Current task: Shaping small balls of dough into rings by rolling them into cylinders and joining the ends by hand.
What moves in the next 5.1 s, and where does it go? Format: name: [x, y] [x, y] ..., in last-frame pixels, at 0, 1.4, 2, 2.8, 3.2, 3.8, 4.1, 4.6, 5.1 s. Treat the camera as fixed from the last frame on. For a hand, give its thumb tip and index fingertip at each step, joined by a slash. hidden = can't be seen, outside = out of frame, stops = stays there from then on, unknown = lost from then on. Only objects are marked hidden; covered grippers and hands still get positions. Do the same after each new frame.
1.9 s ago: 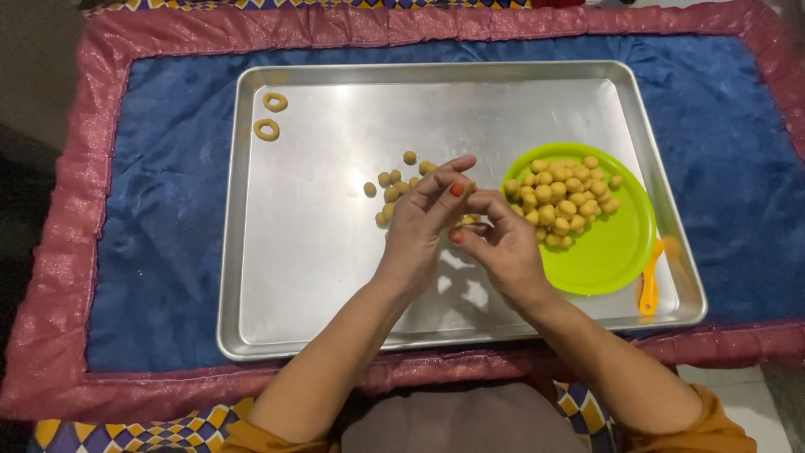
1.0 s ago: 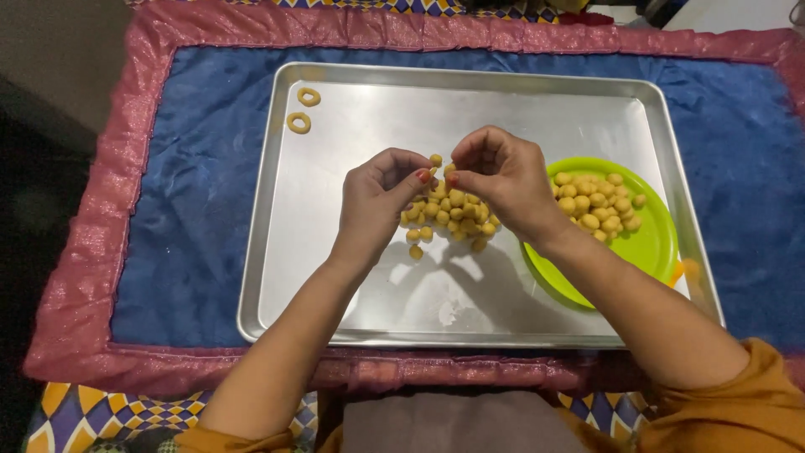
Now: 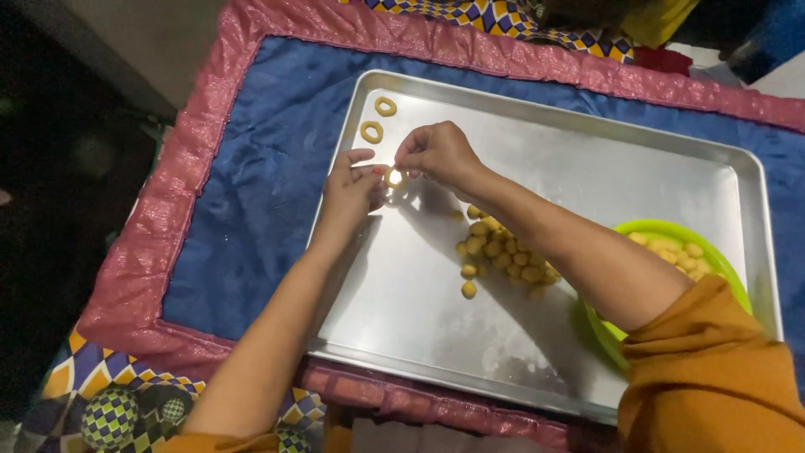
yellow dough piece: [394, 179] [367, 152] [371, 168] stops
left hand: [376, 178]/[369, 158] [374, 180]/[364, 156] [426, 177]/[426, 173] [495, 198]/[574, 180] [491, 201]/[561, 190] [491, 209]/[575, 208] [481, 209]/[576, 201] [484, 207]/[579, 207] [467, 205]/[561, 195]
right hand: [399, 165]/[401, 161] [373, 143]/[372, 141] [446, 199]/[449, 192] [505, 360]/[539, 226] [477, 385]/[510, 267] [514, 351]/[539, 239] [507, 364]/[533, 251] [526, 348]/[532, 249] [488, 407]/[499, 294]

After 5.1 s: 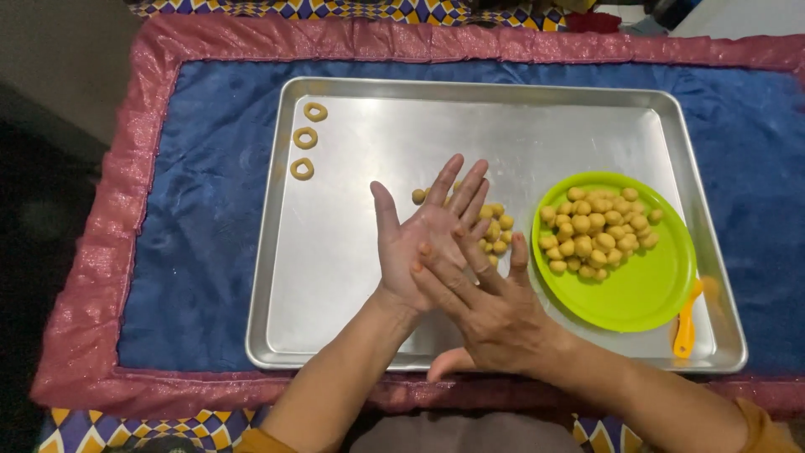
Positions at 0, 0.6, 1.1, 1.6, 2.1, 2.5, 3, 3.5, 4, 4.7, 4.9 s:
yellow dough piece: hidden hidden [450, 238] [435, 238] hidden hidden hidden hidden hidden [490, 244] [507, 227]
left hand: [372, 184]/[457, 158] [375, 185]/[468, 159] [372, 187]/[477, 168] [367, 183]/[472, 164] [371, 186]/[470, 164] [368, 187]/[468, 166] [370, 187]/[469, 167] [373, 185]/[470, 163] [380, 185]/[475, 171] [487, 206]/[510, 208] [503, 226]/[506, 233]
right hand: [419, 375]/[413, 264] [427, 362]/[419, 252] [442, 310]/[451, 197] [434, 327]/[434, 217] [437, 347]/[429, 236] [434, 333]/[428, 224] [436, 349]/[426, 236] [437, 361]/[416, 256] [430, 354]/[419, 249] [491, 219]/[496, 222] [516, 216]/[513, 210]

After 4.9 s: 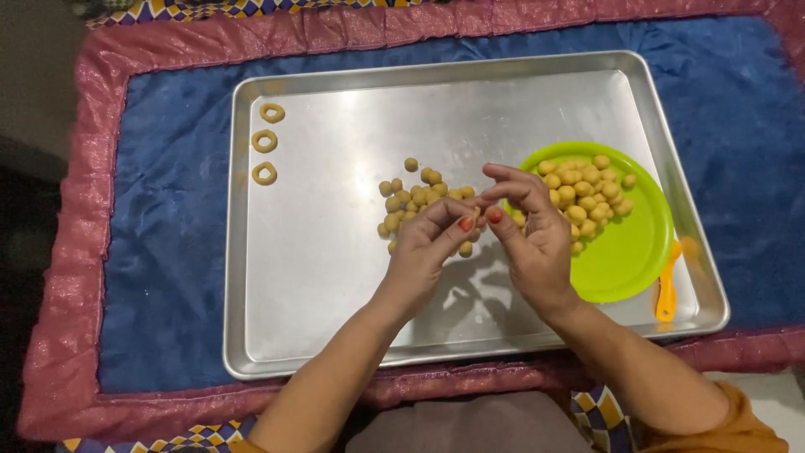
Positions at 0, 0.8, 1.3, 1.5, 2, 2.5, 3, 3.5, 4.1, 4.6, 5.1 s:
yellow dough piece: [478, 220] [476, 229] [463, 234] [458, 231] [395, 216] [285, 204] [261, 202] [257, 201] [258, 202] stops
left hand: [474, 220]/[479, 226] [457, 218]/[443, 206] [453, 229]/[456, 217] [444, 227]/[453, 214] [389, 220]/[389, 199] [279, 224]/[261, 191] [258, 231]/[230, 191] [260, 232]/[234, 191] [263, 231]/[233, 189] [272, 232]/[231, 187] [273, 236]/[228, 189]
right hand: [485, 209]/[482, 202] [507, 237]/[494, 216] [474, 228]/[478, 211] [463, 218]/[465, 212] [390, 205]/[395, 196] [289, 199]/[288, 194] [260, 196]/[261, 193] [268, 191]/[259, 189] [269, 195]/[261, 196] [271, 193]/[265, 197] [279, 191]/[268, 198]

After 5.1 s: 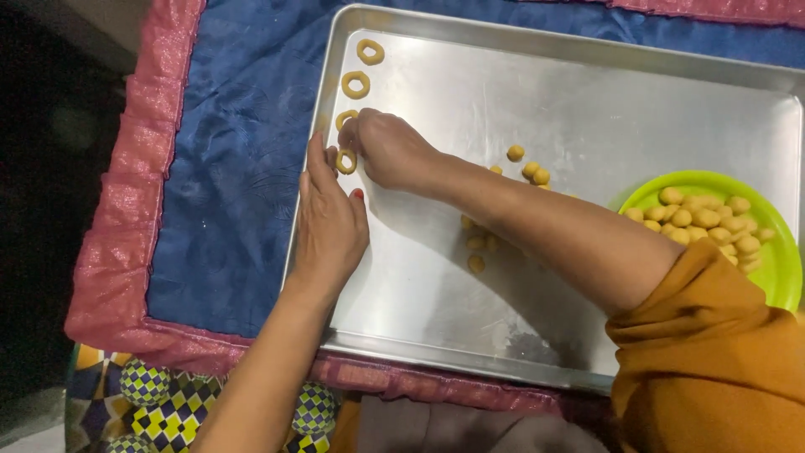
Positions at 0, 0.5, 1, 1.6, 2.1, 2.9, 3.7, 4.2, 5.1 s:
yellow dough piece: hidden hidden hidden [512, 259] [560, 251] hidden hidden [554, 253] [555, 266]
left hand: [352, 199]/[314, 137] [350, 198]/[312, 137] [329, 173]/[308, 110] [465, 138]/[523, 87] [501, 208]/[584, 134] [473, 186]/[577, 165] [484, 192]/[576, 171] [487, 195]/[594, 181] [485, 198]/[590, 180]
right hand: [364, 145]/[349, 151] [409, 149]/[390, 151] [469, 224]/[468, 219] [517, 298]/[505, 240] [534, 328]/[556, 189] [520, 364]/[526, 237] [507, 367]/[523, 251] [516, 341]/[554, 221] [524, 400]/[519, 276]

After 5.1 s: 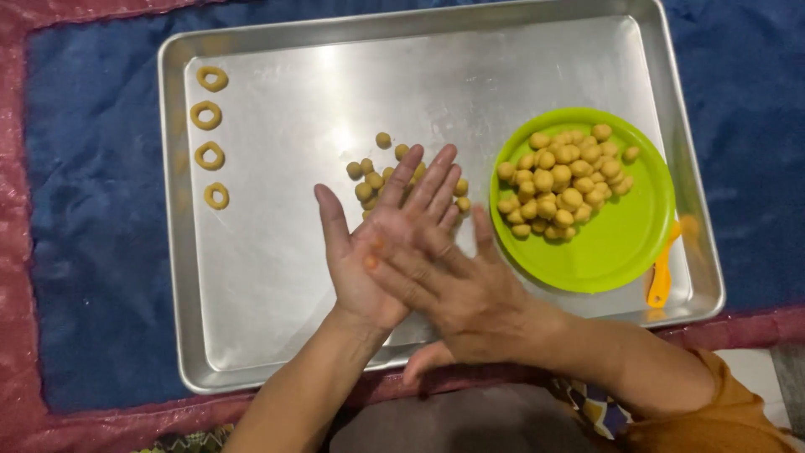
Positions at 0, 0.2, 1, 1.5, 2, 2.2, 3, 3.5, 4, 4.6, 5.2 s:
yellow dough piece: [406, 239] [408, 242] [441, 247] [461, 251] [465, 255] [467, 257] [473, 264] [462, 266] [452, 268] [470, 272] [460, 270]
left hand: [315, 189]/[421, 145] [318, 191]/[428, 151] [355, 191]/[468, 160] [383, 199]/[492, 177] [381, 202]/[485, 175] [380, 203]/[488, 172] [381, 199]/[504, 182] [377, 204]/[483, 177] [384, 204]/[495, 178] [387, 203]/[505, 183] [389, 206]/[502, 184]
right hand: [399, 381]/[371, 260] [395, 340]/[405, 210] [408, 375]/[408, 258] [441, 340]/[460, 215] [435, 398]/[428, 273] [437, 380]/[440, 258] [464, 328]/[484, 197] [427, 390]/[426, 274] [441, 362]/[450, 239] [452, 340]/[470, 216] [449, 354]/[455, 237]

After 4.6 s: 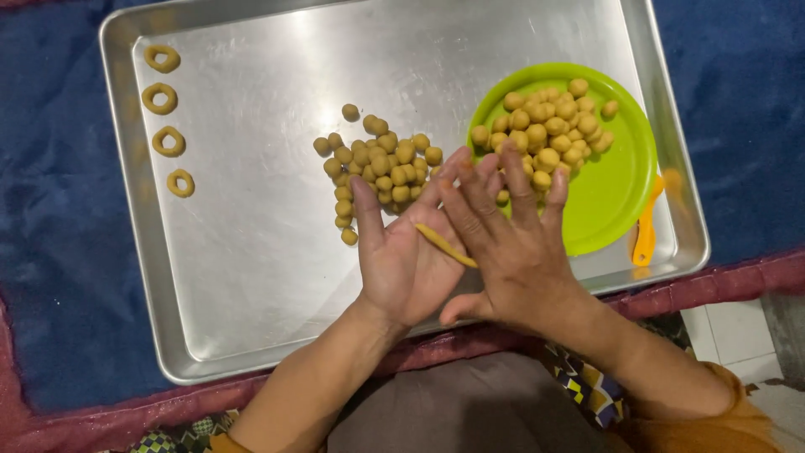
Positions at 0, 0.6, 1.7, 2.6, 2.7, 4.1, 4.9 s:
yellow dough piece: [445, 247] [435, 244] [494, 212] [500, 229] [501, 225] [353, 209] [173, 219]
left hand: [351, 179]/[477, 149] [354, 183]/[473, 151] [491, 218]/[495, 215] [488, 218]/[488, 207] [498, 226]/[490, 205] [339, 230]/[317, 184] [180, 269]/[122, 226]
right hand: [431, 317]/[442, 187] [429, 331]/[428, 211] [497, 232]/[498, 187] [513, 219]/[507, 202] [511, 220]/[509, 197] [355, 196]/[359, 187] [178, 202]/[185, 200]

